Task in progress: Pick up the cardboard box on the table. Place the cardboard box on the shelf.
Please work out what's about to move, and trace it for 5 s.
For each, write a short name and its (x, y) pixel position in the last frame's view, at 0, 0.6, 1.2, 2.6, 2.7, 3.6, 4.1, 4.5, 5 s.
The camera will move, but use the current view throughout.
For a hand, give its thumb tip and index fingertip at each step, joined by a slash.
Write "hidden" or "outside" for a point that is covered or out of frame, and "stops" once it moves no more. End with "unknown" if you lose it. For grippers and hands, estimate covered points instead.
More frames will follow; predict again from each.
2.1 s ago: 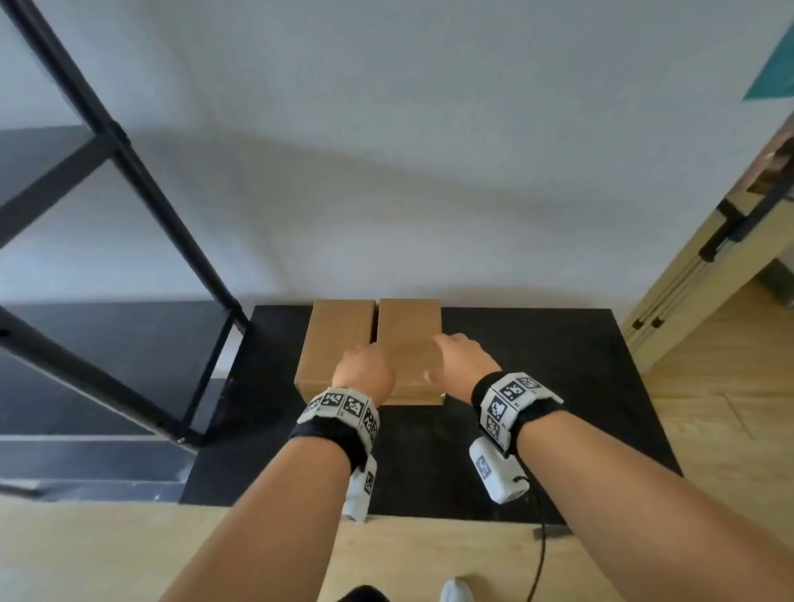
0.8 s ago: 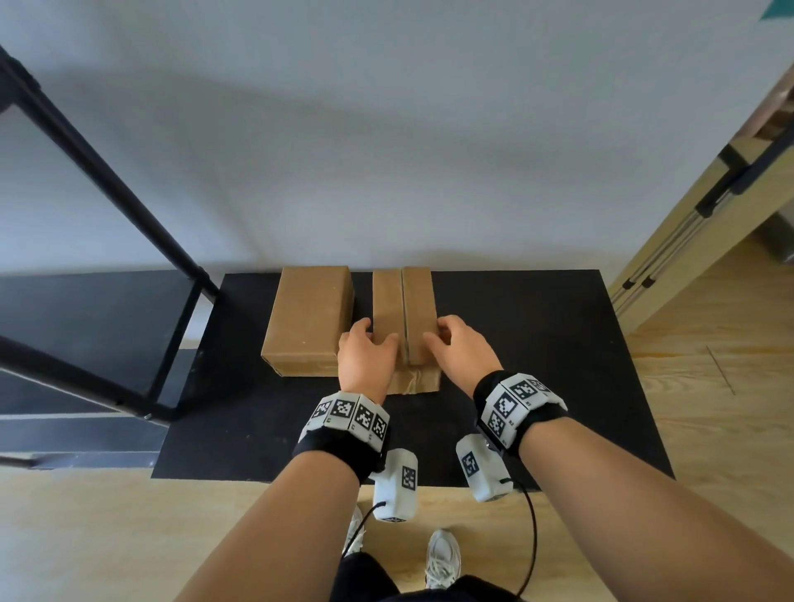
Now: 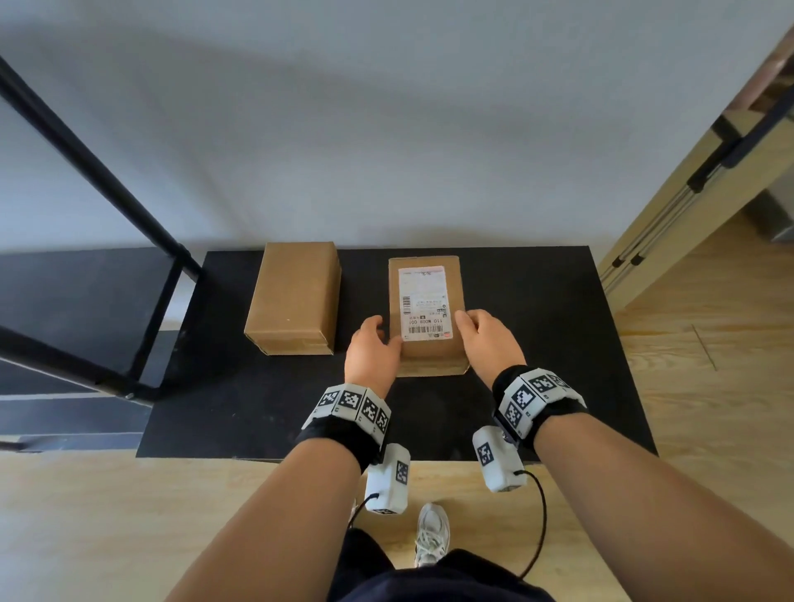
brown cardboard box with shipping label: (427, 314) (425, 352) (417, 351) (424, 151) (428, 125) (451, 55) (437, 47) (426, 68) (309, 163)
left hand: (399, 334)/(376, 312) (400, 324)/(395, 281) (382, 326)/(366, 331) (356, 169)/(349, 154) (355, 147)/(345, 126) (351, 123)/(333, 68) (338, 76)/(322, 52) (330, 73)/(323, 69) (210, 186)/(211, 170)
right hand: (459, 312)/(459, 321) (450, 331)/(433, 308) (451, 330)/(470, 295) (473, 167)/(469, 138) (484, 146)/(478, 110) (517, 131)/(533, 60) (517, 92)/(510, 40) (517, 91)/(501, 56) (380, 189)/(379, 149)

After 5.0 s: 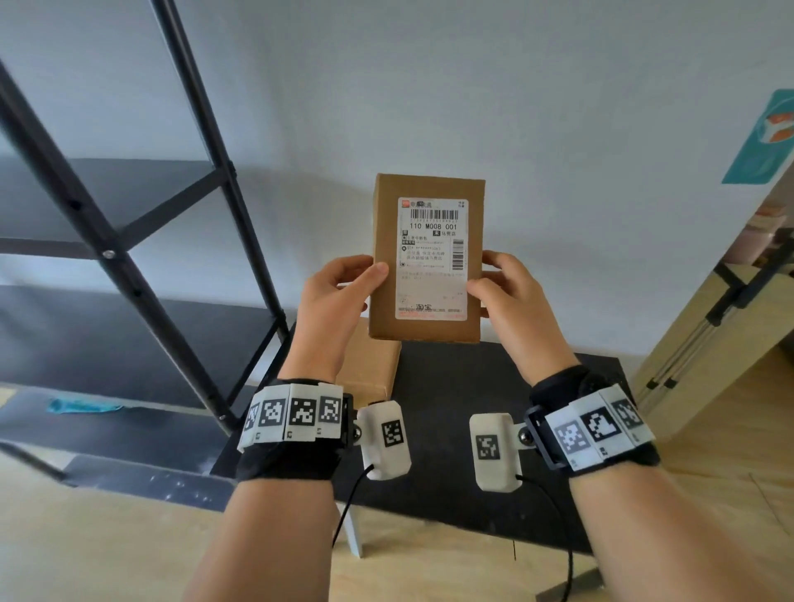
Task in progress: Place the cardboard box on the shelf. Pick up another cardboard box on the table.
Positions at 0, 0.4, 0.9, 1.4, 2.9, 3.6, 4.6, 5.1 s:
brown cardboard box with shipping label: (428, 258) (224, 348) outside outside outside outside outside hidden
left hand: (380, 262)/(374, 255) (172, 359)/(174, 347) outside outside outside outside outside outside
right hand: (470, 275)/(469, 255) (288, 355)/(293, 331) outside outside outside outside outside outside

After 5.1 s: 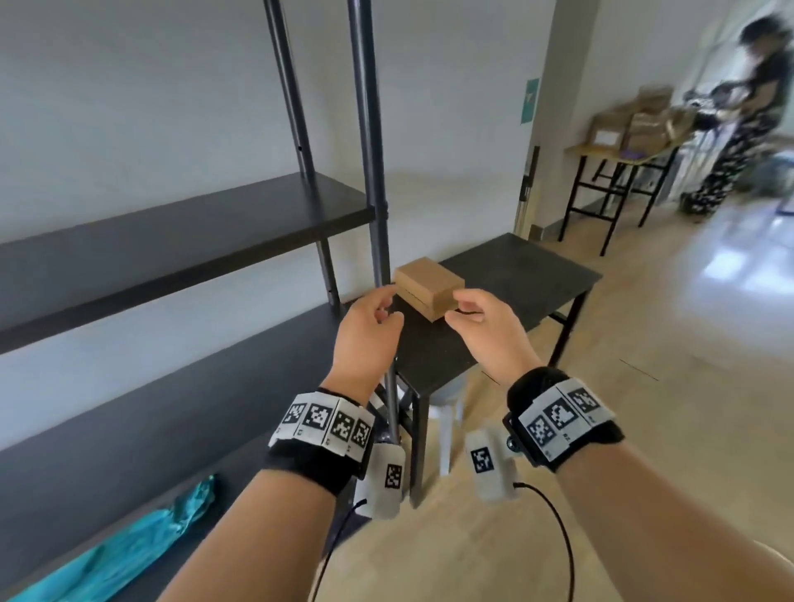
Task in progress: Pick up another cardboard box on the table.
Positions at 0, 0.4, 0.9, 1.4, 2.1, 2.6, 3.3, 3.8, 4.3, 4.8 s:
brown cardboard box with shipping label: (429, 288) (429, 288) (429, 288) (430, 287) (428, 295) (441, 293) (442, 295) (444, 302) (453, 314) (442, 312)
left hand: (396, 311)/(395, 283) (449, 294)/(448, 281) (438, 275)/(432, 271) (431, 285)/(428, 290) (435, 282)/(429, 279) (450, 285)/(437, 286) (450, 288)/(436, 286) (445, 289)/(433, 284) (441, 290)/(428, 284) (440, 297)/(426, 308)
right hand: (448, 311)/(453, 291) (497, 290)/(499, 277) (473, 273)/(474, 267) (457, 266)/(453, 262) (457, 284)/(456, 286) (465, 272)/(457, 270) (467, 269)/(460, 271) (466, 283)/(456, 276) (462, 277)/(441, 279) (459, 275)/(450, 264)

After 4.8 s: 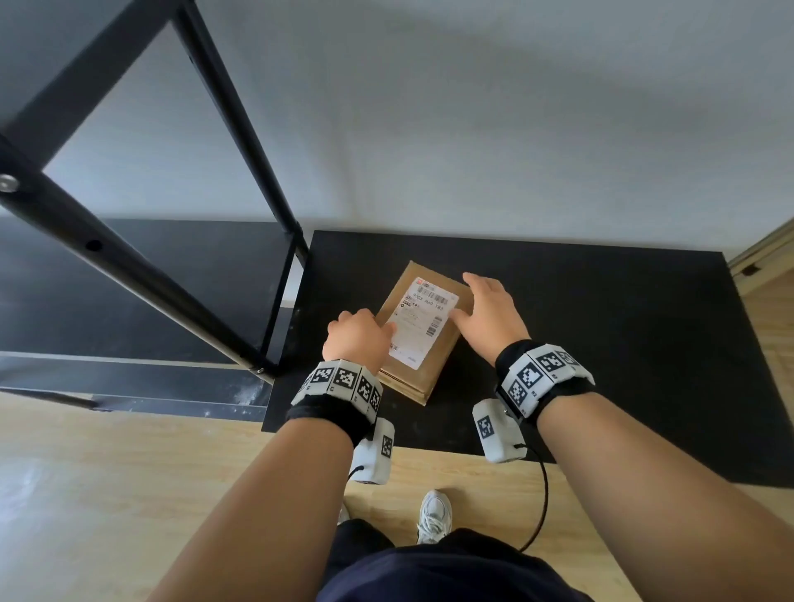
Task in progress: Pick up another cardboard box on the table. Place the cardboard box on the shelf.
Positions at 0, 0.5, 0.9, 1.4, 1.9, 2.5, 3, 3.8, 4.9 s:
brown cardboard box with shipping label: (419, 330) (416, 325) (427, 248) (472, 89) (495, 19) (491, 34) (478, 73) (321, 256) outside
left hand: (389, 323)/(370, 321) (393, 325)/(380, 338) (390, 242)/(378, 249) (394, 101)/(399, 111) (395, 73)/(389, 37) (392, 77)/(398, 36) (385, 64)/(391, 73) (221, 276)/(251, 257) outside
right hand: (452, 309)/(464, 274) (438, 327)/(446, 326) (455, 251)/(455, 247) (523, 107)/(508, 89) (552, 68)/(571, 6) (558, 71)/(569, 15) (554, 73)/(542, 48) (380, 224)/(393, 238) outside

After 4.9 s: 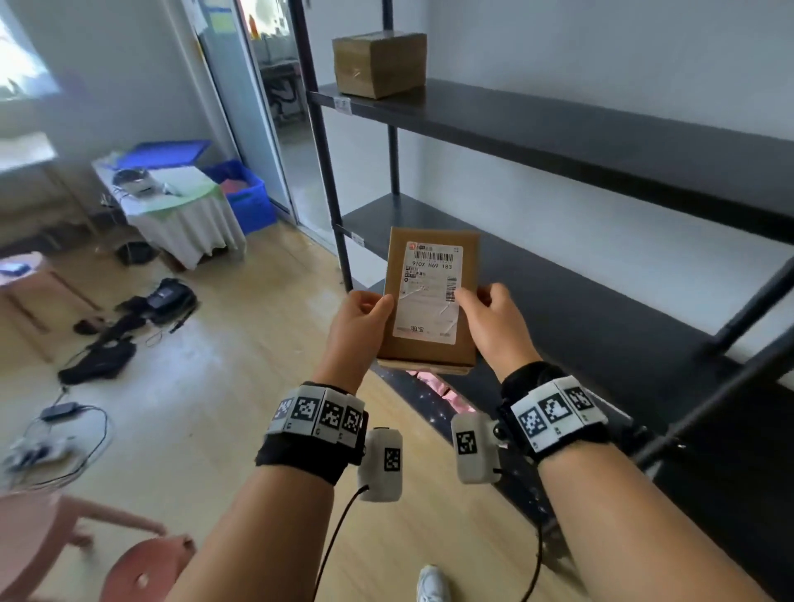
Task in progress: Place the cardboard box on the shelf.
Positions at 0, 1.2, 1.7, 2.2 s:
brown cardboard box with shipping label: (429, 299) (335, 207) (369, 195) (378, 192)
left hand: (388, 292)/(389, 301) (319, 200)/(321, 204) (352, 190)/(357, 189) (357, 193)/(364, 191)
right hand: (460, 284)/(468, 294) (346, 203)/(349, 212) (377, 196)/(383, 200) (384, 198)/(395, 197)

